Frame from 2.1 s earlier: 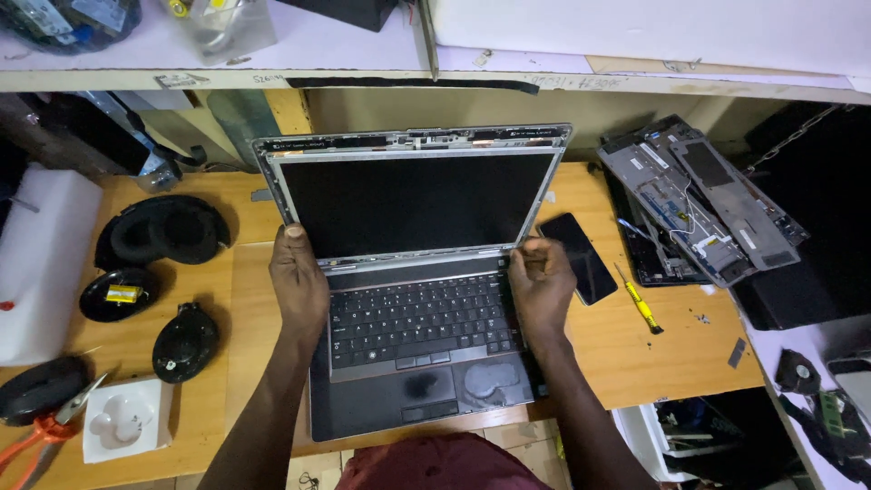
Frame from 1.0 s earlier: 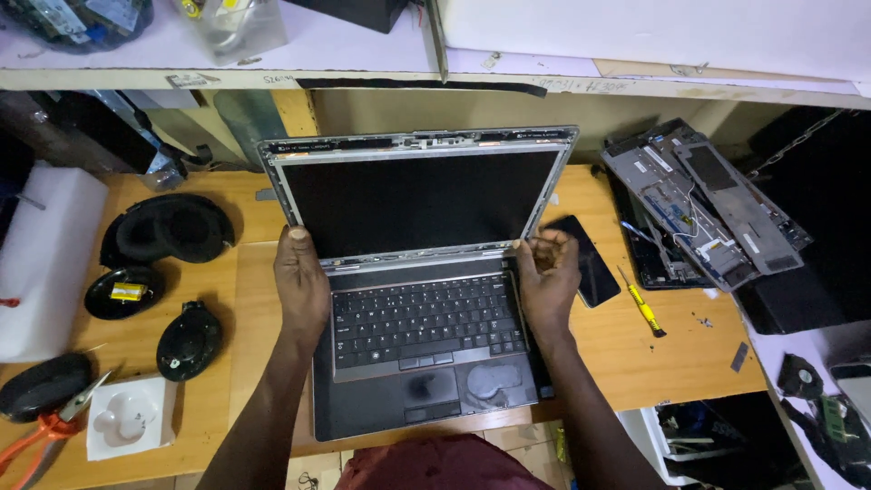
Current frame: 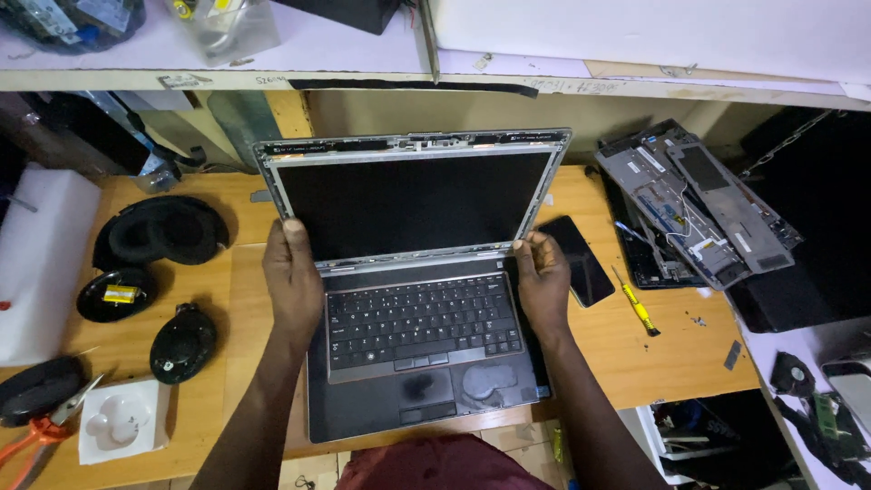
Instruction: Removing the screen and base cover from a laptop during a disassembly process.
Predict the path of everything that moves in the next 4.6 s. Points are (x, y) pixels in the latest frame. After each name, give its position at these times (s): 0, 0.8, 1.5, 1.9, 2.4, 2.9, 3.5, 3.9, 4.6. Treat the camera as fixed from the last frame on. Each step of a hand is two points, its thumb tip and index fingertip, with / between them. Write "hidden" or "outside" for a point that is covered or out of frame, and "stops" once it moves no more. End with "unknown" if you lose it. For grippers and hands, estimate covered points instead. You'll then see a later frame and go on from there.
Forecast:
dark grey Dell laptop: (419, 286) (418, 286) (420, 298) (428, 335) (433, 349) (427, 349) (424, 348) (425, 325) (448, 295)
left hand: (280, 226)/(312, 235) (283, 160)/(289, 170) (307, 204)/(289, 187) (308, 341)/(302, 329) (326, 395)/(350, 379) (321, 403)/(366, 367) (342, 333)/(297, 294) (351, 279)/(317, 285) (356, 321)/(321, 282)
right hand: (520, 242)/(519, 236) (530, 208)/(534, 203) (553, 183)/(556, 194) (572, 307)/(566, 288) (543, 378)/(543, 354) (564, 392)/(533, 363) (525, 343)/(541, 312) (498, 289)/(525, 281) (528, 310)/(561, 280)

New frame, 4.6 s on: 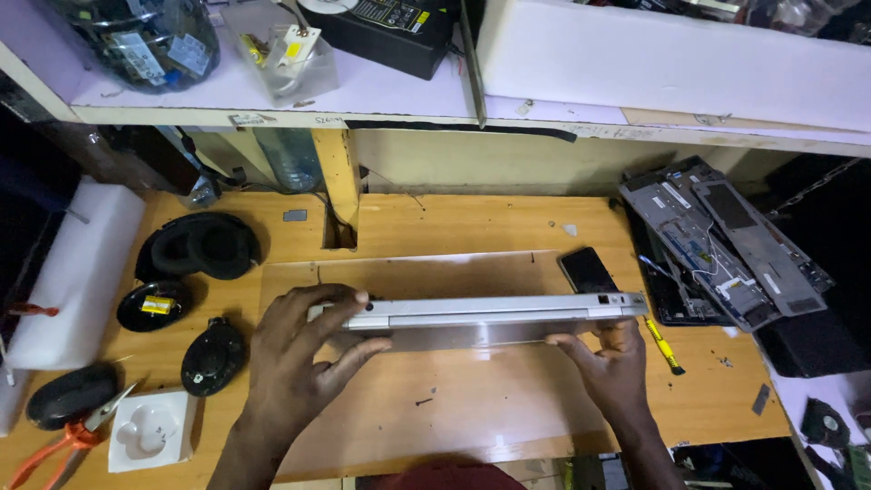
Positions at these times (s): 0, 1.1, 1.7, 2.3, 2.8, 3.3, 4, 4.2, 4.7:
dark grey Dell laptop: (476, 320) (452, 342) (444, 342) stops
left hand: (390, 342)/(361, 303) (373, 420)/(358, 395) (370, 429)/(362, 348) (411, 415)/(405, 362) (397, 395)/(397, 371) (308, 374)/(358, 386) (341, 403)/(343, 394) (345, 399)/(344, 394) (354, 397)/(348, 394)
right hand: (553, 339)/(587, 310) (554, 364)/(540, 332) (548, 359)/(532, 349) (543, 369)/(503, 336) (484, 382)/(484, 361) (481, 394)/(477, 378) (451, 385)/(454, 356) (457, 384)/(460, 374) (474, 381)/(469, 379)

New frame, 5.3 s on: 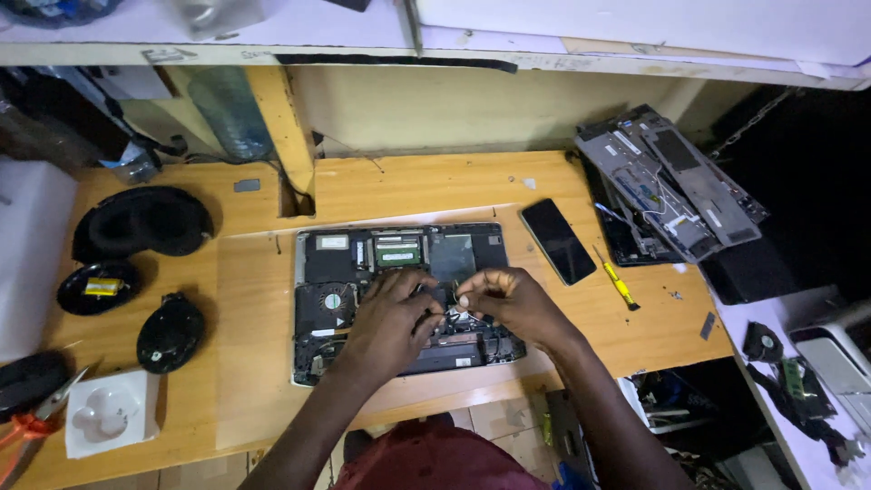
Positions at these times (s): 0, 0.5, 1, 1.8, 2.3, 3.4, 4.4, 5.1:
small yellow screwdriver: (618, 282) (618, 282) (618, 282) hidden hidden (512, 309) (495, 308) (497, 306)
left hand: (439, 322)/(434, 315) (437, 324)/(428, 326) (452, 320)/(444, 320) (458, 318)/(452, 313) (465, 316)/(456, 311) (461, 316)/(453, 313) (462, 326)/(456, 315) (467, 329)/(463, 313)
right hand: (462, 302)/(461, 295) (463, 333)/(462, 320) (479, 328)/(477, 322) (613, 274)/(622, 278) (604, 275)/(614, 275) (500, 315)/(491, 306) (496, 316)/(490, 313) (479, 316)/(487, 311)

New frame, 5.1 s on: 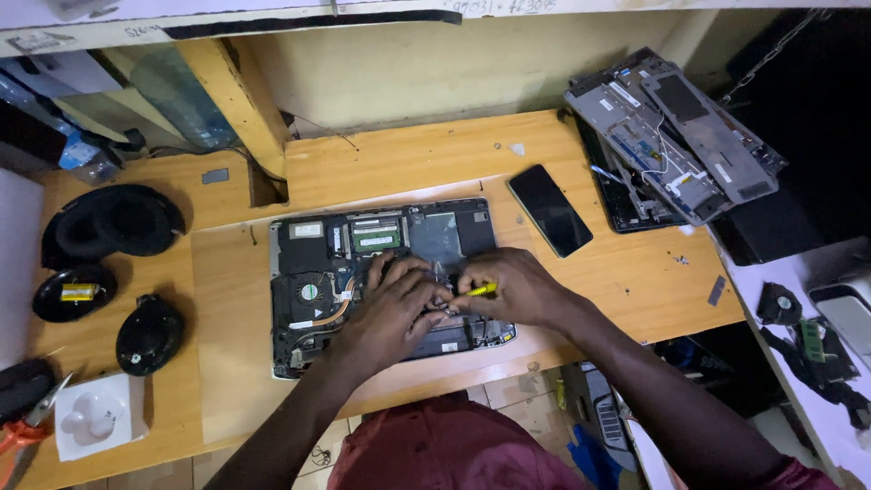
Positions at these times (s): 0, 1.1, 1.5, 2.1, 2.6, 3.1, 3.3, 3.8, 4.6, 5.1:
small yellow screwdriver: (478, 291) (415, 282) (404, 294) (391, 279) (387, 303) (346, 311) (351, 284) (351, 277) (295, 317) (284, 355)
left hand: (449, 316)/(445, 300) (372, 286)/(377, 271) (371, 314)/(372, 301) (362, 314)/(359, 309) (337, 326)/(337, 317) (337, 340)/(332, 315) (330, 335)/(328, 315) (324, 353)/(306, 326) (266, 362)/(268, 359) (253, 385)/(252, 373)
right hand: (459, 303)/(468, 297) (400, 300)/(399, 301) (389, 297)/(388, 291) (380, 288)/(371, 280) (373, 315)/(383, 302) (323, 327)/(325, 314) (331, 298)/(331, 294) (320, 285)/(317, 286) (269, 334)/(277, 339) (281, 369)/(273, 359)

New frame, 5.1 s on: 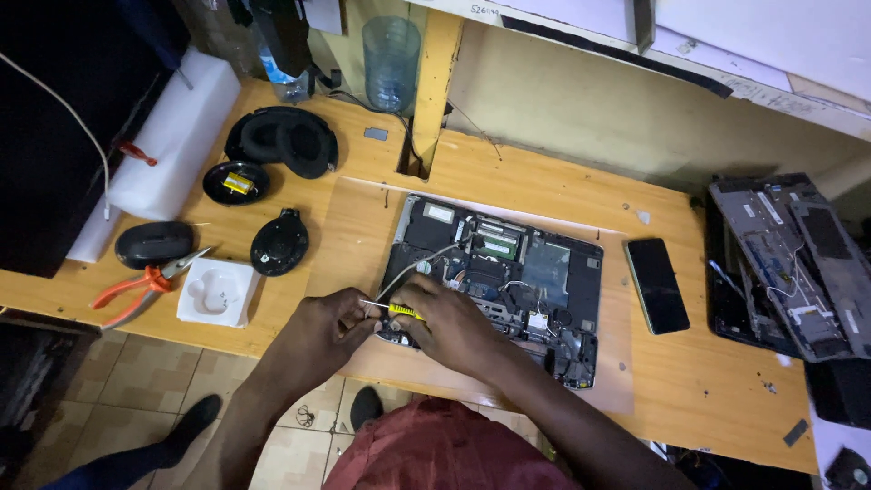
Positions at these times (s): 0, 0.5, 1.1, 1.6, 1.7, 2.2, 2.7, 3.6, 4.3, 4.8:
dark grey Dell laptop: (494, 289) (494, 289) (494, 289) (494, 289) (494, 289) (494, 289) (494, 289) (537, 242) (516, 313) (507, 313)
small yellow screwdriver: (400, 310) (414, 305) (421, 288) (431, 303) (429, 301) (502, 293) (552, 297) (656, 306) stops
left hand: (374, 324)/(373, 313) (391, 306)/(397, 300) (382, 311)/(389, 316) (398, 273)/(402, 266) (406, 266)/(409, 269) (449, 307)/(460, 263) (443, 268)/(401, 241) (450, 220)/(432, 183) (422, 303)/(441, 297) (410, 304)/(462, 280)
right hand: (400, 321)/(395, 309) (404, 311)/(406, 304) (412, 303)/(415, 291) (402, 323)/(401, 303) (393, 313)/(389, 300) (490, 307)/(494, 291) (628, 290)/(644, 290) (683, 263)/(672, 249) (626, 388)/(631, 347) (628, 385)/(610, 344)

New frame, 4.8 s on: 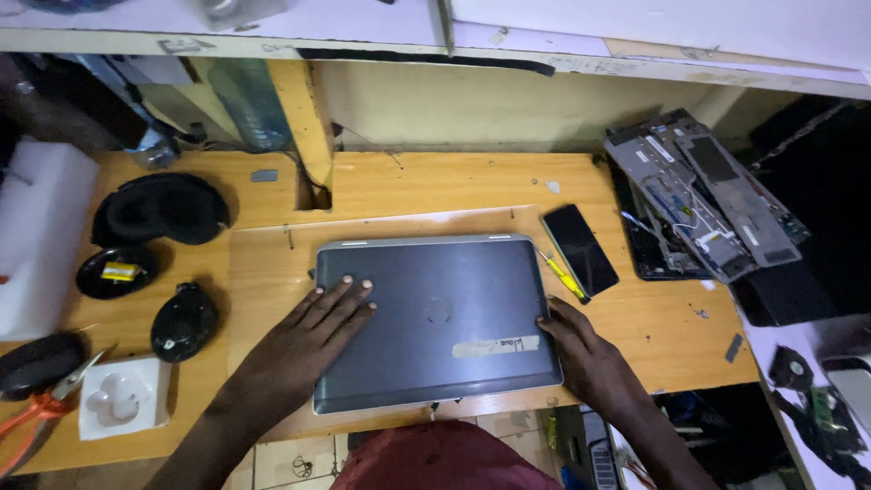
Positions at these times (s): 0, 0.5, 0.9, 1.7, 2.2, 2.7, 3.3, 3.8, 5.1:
dark grey Dell laptop: (435, 323) (435, 321) (435, 317) (442, 315) (440, 317) (436, 301) (435, 308) stops
left hand: (327, 348)/(372, 308) (292, 378)/(329, 303) (428, 407)/(359, 322) (407, 387)/(427, 338) (441, 286)/(429, 252) (444, 198)/(393, 194) (317, 248)/(316, 242) (320, 244)/(317, 248) (347, 260)/(344, 245)
right hand: (570, 356)/(542, 323) (555, 391)/(549, 321) (528, 393)/(552, 332) (533, 384)/(577, 326) (526, 383)/(550, 334) (524, 381)/(544, 335) (536, 240)/(536, 232) (538, 234)/(532, 246) (546, 236)/(544, 220)

